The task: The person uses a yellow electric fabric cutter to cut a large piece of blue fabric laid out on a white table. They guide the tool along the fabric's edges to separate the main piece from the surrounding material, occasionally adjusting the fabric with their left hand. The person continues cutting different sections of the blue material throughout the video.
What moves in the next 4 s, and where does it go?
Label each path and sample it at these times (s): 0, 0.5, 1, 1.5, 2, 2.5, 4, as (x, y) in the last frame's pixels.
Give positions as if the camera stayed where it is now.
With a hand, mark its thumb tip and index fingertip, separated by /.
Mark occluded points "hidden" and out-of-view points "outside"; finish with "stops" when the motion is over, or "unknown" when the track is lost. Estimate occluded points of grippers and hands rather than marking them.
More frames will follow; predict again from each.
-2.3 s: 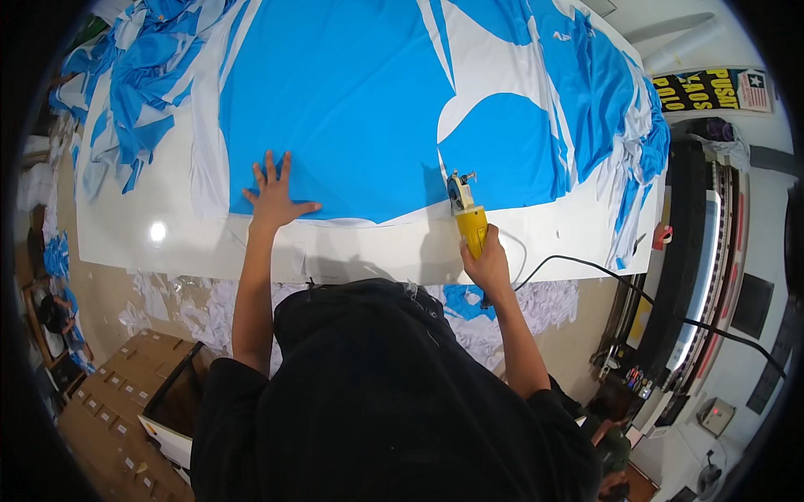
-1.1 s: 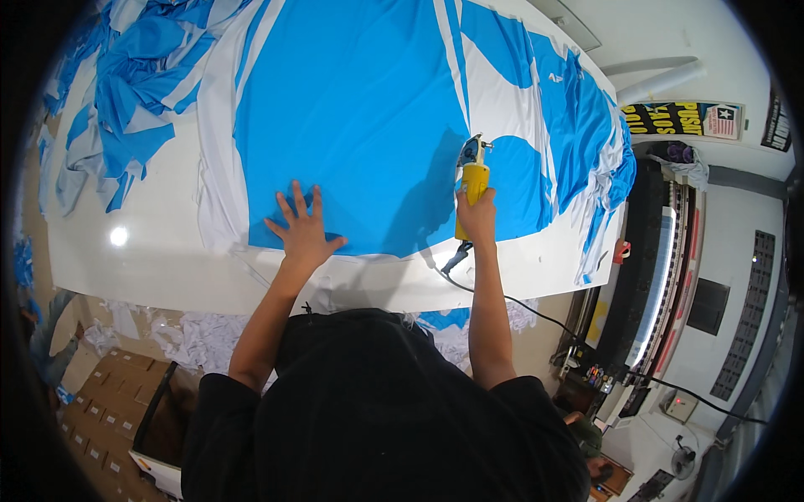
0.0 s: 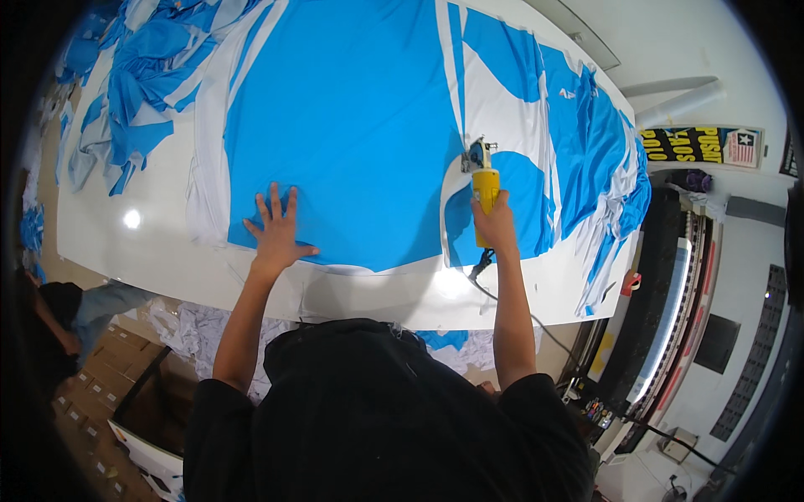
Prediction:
yellow electric fabric cutter: (485, 188) (486, 151) (484, 96) (482, 56) (477, 25) (497, 38) (425, 304)
blue shirt panel with white side stripes: (344, 136) (344, 136) (344, 136) (344, 136) (344, 136) (296, 141) (275, 181)
left hand: (315, 255)/(292, 191) (312, 257)/(290, 191) (312, 261)/(288, 194) (313, 263)/(287, 197) (314, 266)/(286, 201) (188, 254)/(176, 218) (300, 295)/(281, 231)
right hand: (476, 201)/(495, 197) (476, 163)/(494, 162) (475, 106)/(495, 106) (472, 64)/(494, 65) (468, 33)/(491, 31) (488, 41)/(502, 49) (418, 325)/(440, 311)

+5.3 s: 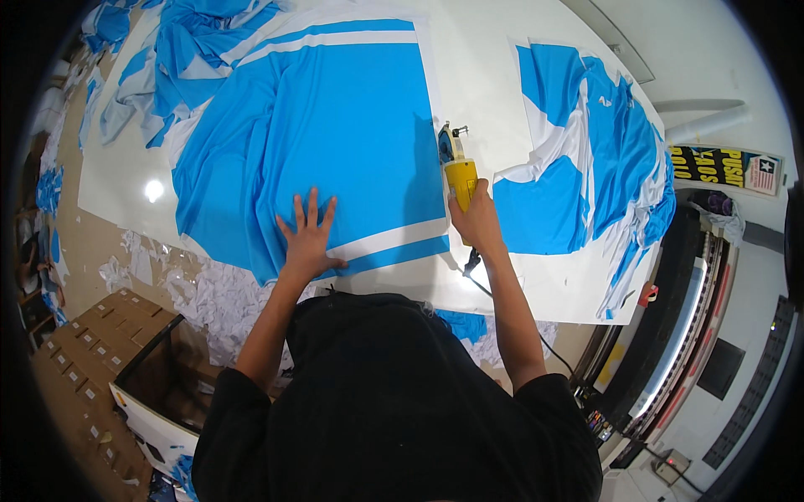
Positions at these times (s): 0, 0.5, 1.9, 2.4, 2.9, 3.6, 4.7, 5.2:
yellow electric fabric cutter: (461, 177) (453, 115) (516, 35) (611, 140) (601, 185) (461, 278) (415, 285) (422, 232)
blue shirt panel with white side stripes: (327, 151) (324, 154) (306, 181) (421, 168) (372, 60) (326, 116) (334, 127) (333, 120)
left hand: (344, 269)/(333, 199) (344, 271)/(333, 201) (294, 110)/(258, 105) (497, 185)/(512, 161) (426, 97)/(399, 61) (387, 265)/(402, 226) (340, 241)/(343, 178) (342, 242)/(344, 180)
right hand: (453, 197)/(474, 190) (445, 132)/(468, 127) (507, 37)/(517, 50) (611, 145)/(607, 146) (600, 193)/(598, 190) (452, 297)/(473, 285) (401, 302)/(427, 297) (411, 250)/(435, 246)

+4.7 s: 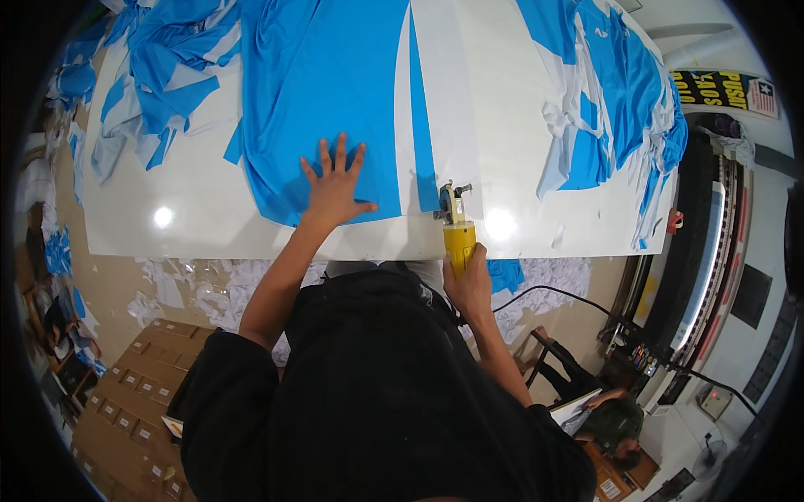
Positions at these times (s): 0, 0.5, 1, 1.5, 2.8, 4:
yellow electric fabric cutter: (459, 238) (456, 183) (450, 111) (442, 50) (451, 37) (421, 3)
left hand: (372, 211)/(362, 146) (374, 211)/(363, 148) (377, 213)/(365, 151) (378, 215)/(366, 152) (342, 257)/(336, 186) (349, 242)/(346, 185)
right hand: (448, 259)/(472, 249) (448, 203)/(471, 195) (442, 130)/(465, 125) (434, 64)/(458, 61) (461, 58)/(474, 42) (410, 15)/(440, 9)

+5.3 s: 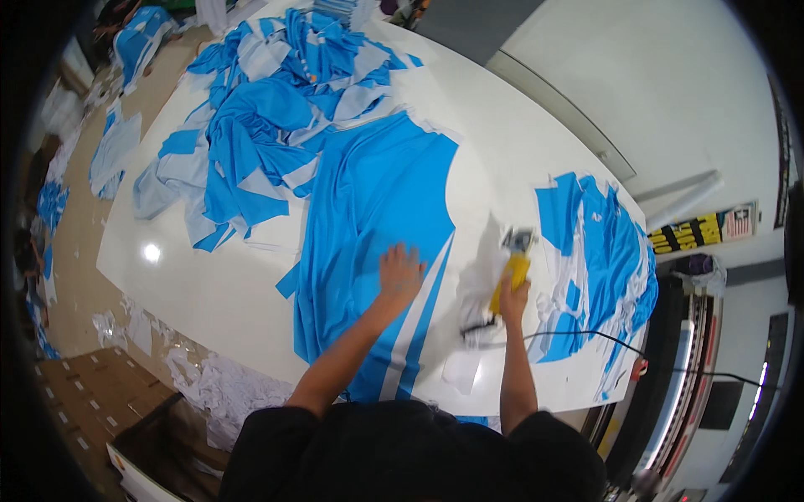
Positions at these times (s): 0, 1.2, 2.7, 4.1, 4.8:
yellow electric fabric cutter: (514, 272) (482, 406) (510, 351) (502, 305) (506, 297)
blue shirt panel with white side stripes: (371, 245) (391, 290) (395, 282) (388, 289) (388, 289)
left hand: (423, 267)/(413, 251) (372, 373)/(395, 319) (374, 376)/(396, 321) (382, 378)/(401, 324) (385, 377)/(403, 325)
right hand: (507, 276)/(519, 278) (465, 417)/(481, 412) (499, 361)/(514, 353) (491, 314)/(508, 310) (496, 304)/(515, 301)

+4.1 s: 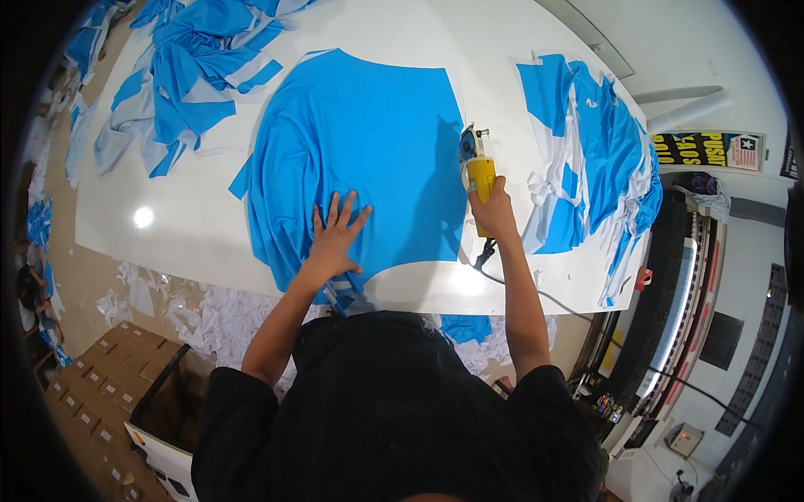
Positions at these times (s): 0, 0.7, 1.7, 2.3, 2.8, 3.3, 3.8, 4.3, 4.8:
yellow electric fabric cutter: (481, 176) (485, 167) (483, 103) (505, 125) (582, 299) (582, 301) (588, 276) stops
blue and white fabric sheet with API and BSI logos: (578, 151) (578, 151) (578, 151) (578, 151) (578, 151) (587, 160) (557, 154) (476, 216) (466, 63)
left hand: (357, 275)/(370, 210) (361, 274)/(372, 210) (354, 278)/(368, 210) (308, 219)/(299, 197) (447, 100)/(442, 66) (549, 262)/(545, 245) (394, 175)/(398, 163) (238, 327)/(245, 316) unknown
right hand: (472, 190)/(492, 186) (477, 179)/(500, 176) (473, 122)/(492, 113) (494, 135)/(511, 133) (569, 301)/(565, 303) (571, 301)/(565, 304) (577, 273)/(580, 281) (519, 304)/(515, 304) (724, 138)/(724, 140)

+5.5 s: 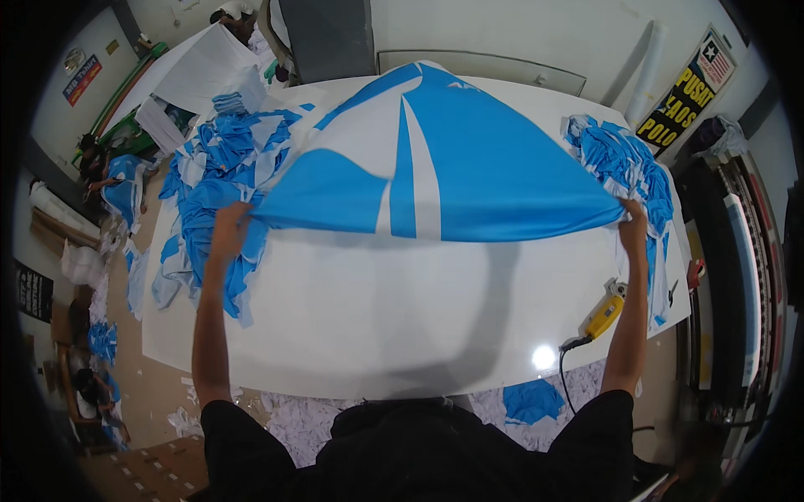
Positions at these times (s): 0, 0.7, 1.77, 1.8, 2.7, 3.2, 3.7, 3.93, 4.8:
yellow electric fabric cutter: (604, 314) (604, 314) (591, 335) (587, 341) (459, 338) (455, 318) (444, 266) (437, 243) (422, 169)
blue and white fabric sheet with API and BSI logos: (433, 169) (440, 196) (437, 206) (439, 209) (435, 228) stops
left hand: (247, 219)/(248, 207) (321, 288)/(302, 261) (335, 308)/(304, 279) (336, 308)/(305, 279) (329, 320)/(301, 284) (328, 320)/(300, 284) stops
right hand: (624, 221)/(618, 199) (560, 272)/(566, 253) (591, 336)/(583, 339) (587, 343)/(578, 345) (459, 359)/(480, 342) (454, 339)/(476, 323) (448, 290)/(468, 273) (442, 264)/(461, 253) (426, 184)/(447, 175)

